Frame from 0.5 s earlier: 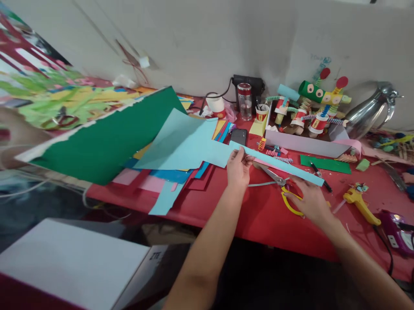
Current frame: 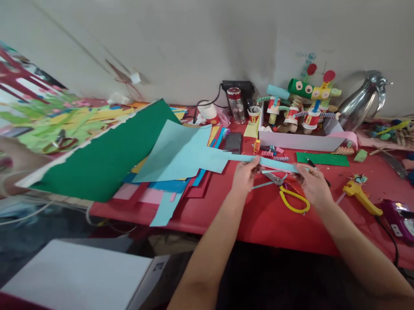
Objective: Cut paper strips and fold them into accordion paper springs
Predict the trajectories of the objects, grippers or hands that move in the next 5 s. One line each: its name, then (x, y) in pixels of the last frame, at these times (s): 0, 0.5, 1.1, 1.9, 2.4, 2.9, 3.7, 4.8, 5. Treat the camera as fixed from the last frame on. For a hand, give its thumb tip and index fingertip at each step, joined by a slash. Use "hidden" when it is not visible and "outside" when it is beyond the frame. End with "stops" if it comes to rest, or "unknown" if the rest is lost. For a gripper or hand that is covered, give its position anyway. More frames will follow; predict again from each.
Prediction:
light blue paper strip: (270, 164) (246, 155) (248, 155) (256, 159) (255, 158) (255, 158) (255, 159) (250, 158) (250, 158)
yellow-handled scissors: (286, 191) (286, 191) (286, 191) (286, 191) (286, 191) (286, 191) (284, 190) (308, 195) (308, 195)
red-handled scissors: (291, 180) (291, 180) (291, 180) (291, 180) (291, 180) (291, 180) (289, 184) (347, 205) (347, 205)
left hand: (262, 154)/(257, 161) (238, 147)/(235, 157) (242, 148)/(238, 156) (251, 149)/(245, 157) (251, 148)/(246, 157) (252, 150)/(247, 157) (252, 149)/(247, 158) (252, 153)/(248, 156) (252, 153)/(247, 156)
right hand: (296, 164)/(294, 167) (292, 174)/(287, 170) (298, 174)/(296, 178) (300, 174)/(295, 176) unknown

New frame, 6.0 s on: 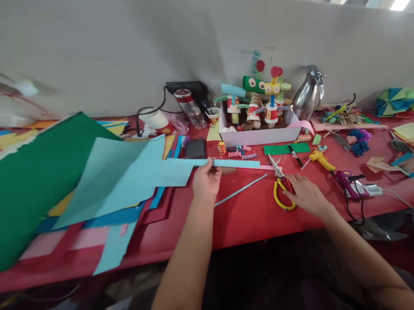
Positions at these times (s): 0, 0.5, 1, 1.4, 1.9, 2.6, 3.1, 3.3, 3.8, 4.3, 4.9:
light blue paper strip: (212, 162) (218, 163) (221, 162) (202, 158) (206, 151) (187, 156) (212, 153) (204, 162) (215, 155) (219, 156) (221, 148)
pink paper strip: (259, 168) (259, 168) (253, 166) (248, 165) (236, 142) (214, 162) (232, 169) (228, 188) (232, 165) (263, 118) (244, 134)
yellow-handled scissors: (280, 183) (287, 176) (288, 165) stops
left hand: (215, 156)/(209, 161) (222, 156)/(216, 163) (226, 157)/(223, 162) (213, 154)/(210, 160) (223, 159)/(219, 159) (217, 153)/(218, 162) (251, 166)/(242, 174) (248, 186)/(242, 185) (246, 166)/(245, 165) (230, 147)/(241, 152) (254, 162)/(254, 164)
right hand: (285, 189)/(285, 178) (285, 169)/(285, 165) (254, 169)/(256, 174) (273, 159)/(270, 161) (262, 159)/(265, 161) (254, 165)/(258, 169) (258, 162)/(260, 166) (274, 150)/(275, 150) (247, 179)/(242, 177) (264, 156)/(265, 160) (248, 169)/(255, 173)

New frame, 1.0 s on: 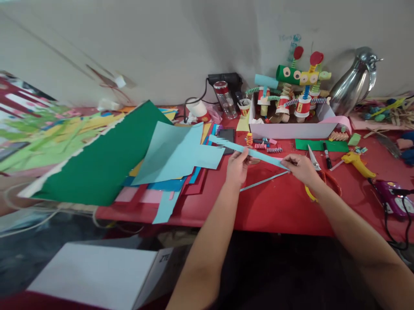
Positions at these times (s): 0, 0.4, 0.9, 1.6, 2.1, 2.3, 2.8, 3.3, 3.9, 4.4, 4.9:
light blue paper strip: (248, 152) (233, 146) (237, 139) (222, 143) (243, 142) (235, 150) (245, 145) (247, 146) (250, 139) (237, 138) (239, 141)
pink paper strip: (276, 160) (272, 159) (263, 134) (242, 151) (258, 159) (253, 178) (259, 156) (294, 111) (271, 127) (300, 116) (321, 124)
left hand: (253, 148)/(250, 153) (242, 144)/(239, 149) (251, 149)/(247, 149) (246, 142)/(247, 151) (277, 160)/(268, 167) (273, 179)/(267, 177) (273, 159)/(271, 158) (258, 138)/(269, 144) (281, 157)/(280, 158) (270, 151)/(269, 154) (276, 155)/(271, 156)
right hand: (279, 163)/(280, 168) (299, 156)/(295, 157) (288, 154)/(290, 157) (280, 159)/(283, 164) (286, 156)/(286, 161) (303, 146)/(303, 146) (272, 172)/(266, 169) (292, 151)/(292, 155) (274, 163)/(279, 167) (292, 148)/(290, 157) (282, 156)/(283, 159)

